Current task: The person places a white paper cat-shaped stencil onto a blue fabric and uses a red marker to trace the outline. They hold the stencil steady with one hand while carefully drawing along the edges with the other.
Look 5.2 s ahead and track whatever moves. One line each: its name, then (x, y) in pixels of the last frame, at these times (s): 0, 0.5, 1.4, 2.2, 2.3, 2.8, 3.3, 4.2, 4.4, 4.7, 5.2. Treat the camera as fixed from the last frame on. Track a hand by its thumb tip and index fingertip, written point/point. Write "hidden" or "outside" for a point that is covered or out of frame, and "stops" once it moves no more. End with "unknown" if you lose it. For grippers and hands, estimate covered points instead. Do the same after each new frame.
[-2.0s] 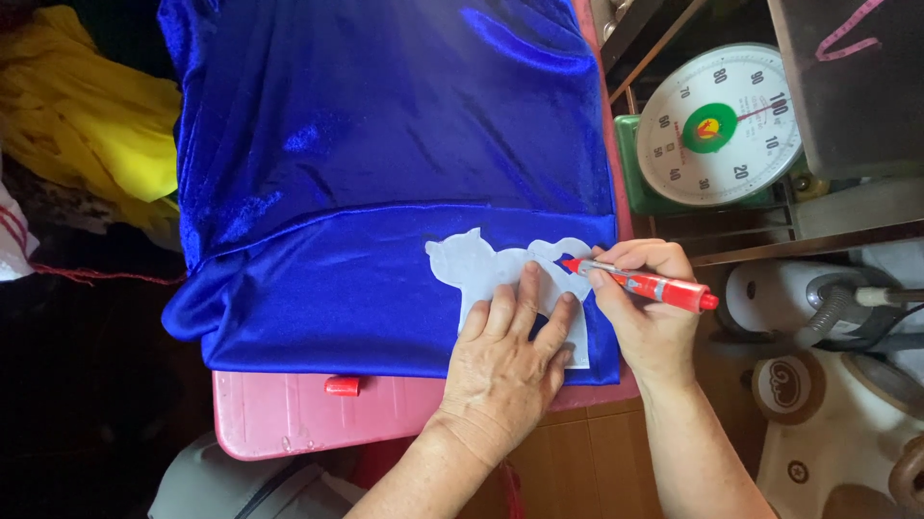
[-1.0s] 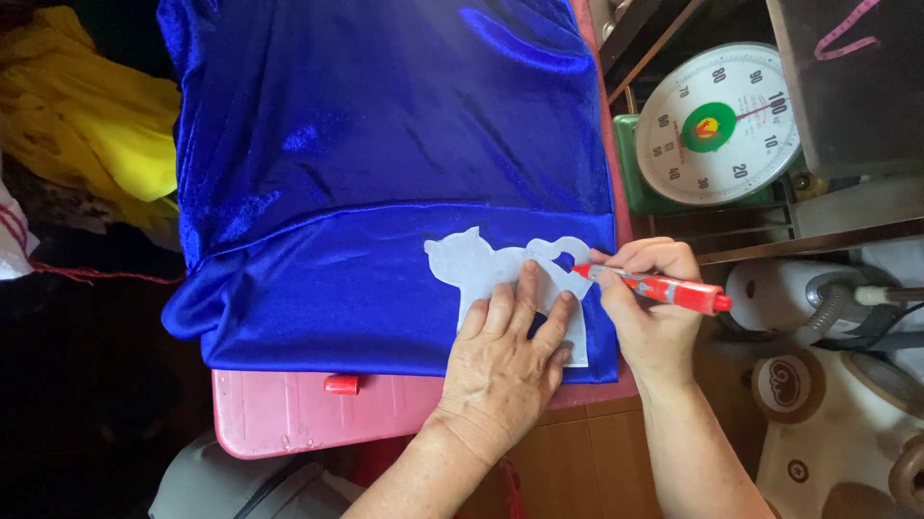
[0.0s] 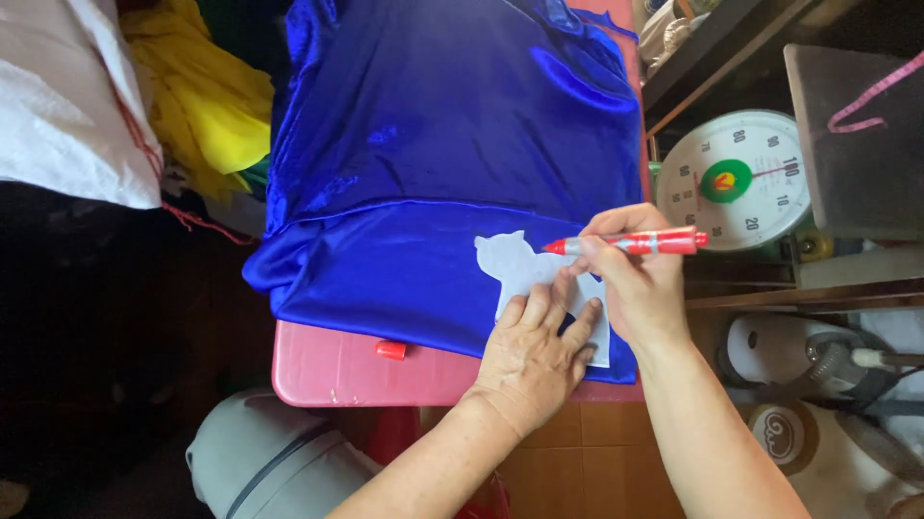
red marker pen: (627, 242) (620, 237) (538, 214) (530, 226) (530, 225) (524, 227) (524, 230) (526, 233) (528, 236) stops
left hand: (592, 352)/(596, 301) (589, 353)/(595, 303) (587, 346)/(584, 303) (556, 332)/(558, 293) (552, 336)/(554, 310) (532, 347)/(533, 306) stops
right hand: (586, 241)/(602, 233) (582, 235)/(595, 224) (503, 227)/(519, 214) (493, 234)/(513, 225) (493, 233)/(512, 224) (485, 235)/(506, 227) (487, 241)/(503, 232) (493, 248)/(503, 241) (495, 251)/(504, 241) (499, 253)/(508, 244) (502, 259)/(510, 249)

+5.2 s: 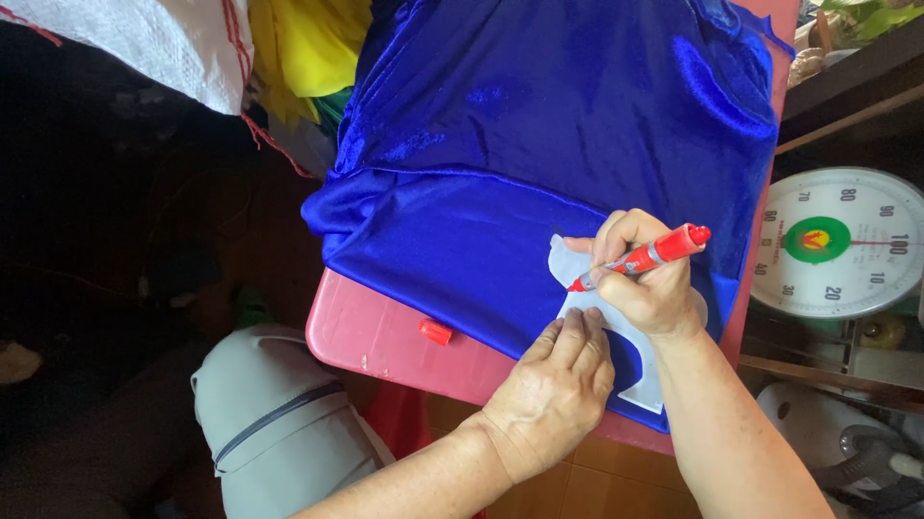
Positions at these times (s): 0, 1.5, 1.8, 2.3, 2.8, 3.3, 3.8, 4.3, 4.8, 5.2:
red marker pen: (640, 259) (616, 280) (624, 272) (636, 260) (634, 258) (638, 250) (639, 244) (641, 318) (631, 323) (625, 328)
left hand: (592, 380)/(606, 333) (587, 404)/(585, 353) (589, 405)/(584, 352) (586, 406)/(585, 352) (589, 406)/(586, 353) (585, 406)/(585, 353) (598, 425)/(589, 361) (582, 418)/(589, 363) (562, 430)/(570, 373) (560, 436)/(567, 378)
right hand: (594, 272)/(609, 264) (570, 303)/(589, 292) (577, 292)/(597, 285) (590, 278)/(608, 269) (584, 272)/(606, 264) (588, 258)/(616, 249) (592, 242)/(619, 240) (596, 312)/(620, 313) (581, 314)/(607, 318) (574, 326)/(600, 325)

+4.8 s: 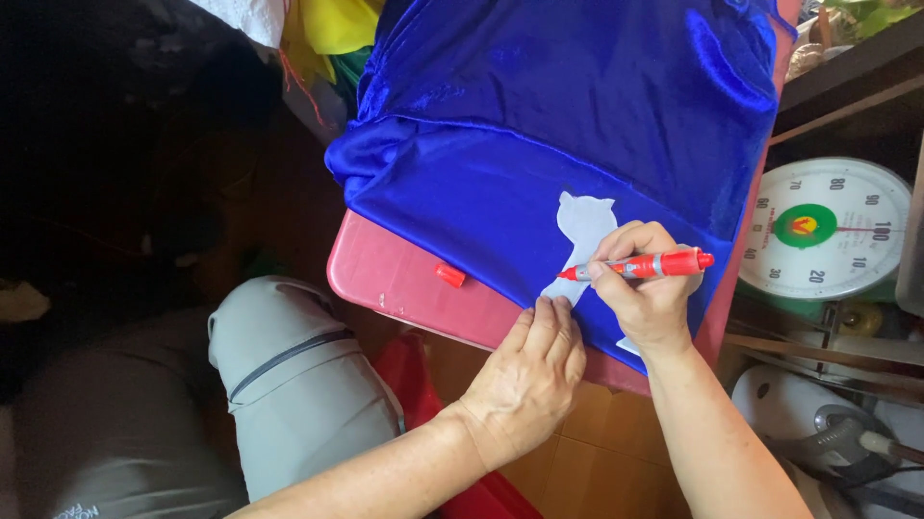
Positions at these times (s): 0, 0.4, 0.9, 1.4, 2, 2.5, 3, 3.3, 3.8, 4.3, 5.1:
red marker pen: (637, 267) (631, 272) (624, 276) (619, 277) (622, 274) (624, 279) (627, 284) (631, 285) (643, 283) (652, 277) (662, 309)
left hand: (566, 367)/(576, 316) (564, 373)/(573, 321) (566, 374)/(569, 323) (566, 373)/(570, 322) (567, 254)/(582, 249) (556, 283)/(585, 253) (557, 293)/(583, 254) (559, 293)/(584, 252) (559, 292)/(583, 258) (563, 298)/(585, 262) (565, 298)/(587, 261)
right hand: (590, 260)/(614, 263) (583, 270)/(608, 269) (576, 279)/(599, 272) (572, 284)/(596, 274) (575, 281)/(597, 272) (573, 289)/(598, 274) (573, 294)/(600, 284) (578, 292)/(606, 287) (594, 290)/(616, 286) (601, 282)/(624, 276) (611, 309)/(638, 301)

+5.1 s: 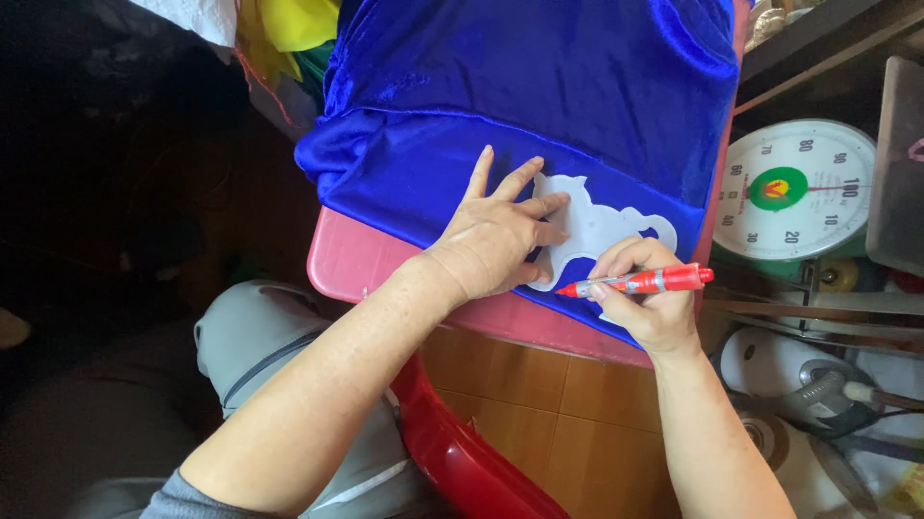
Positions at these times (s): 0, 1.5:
right hand: (587, 286)/(613, 277) (606, 265)/(634, 265)

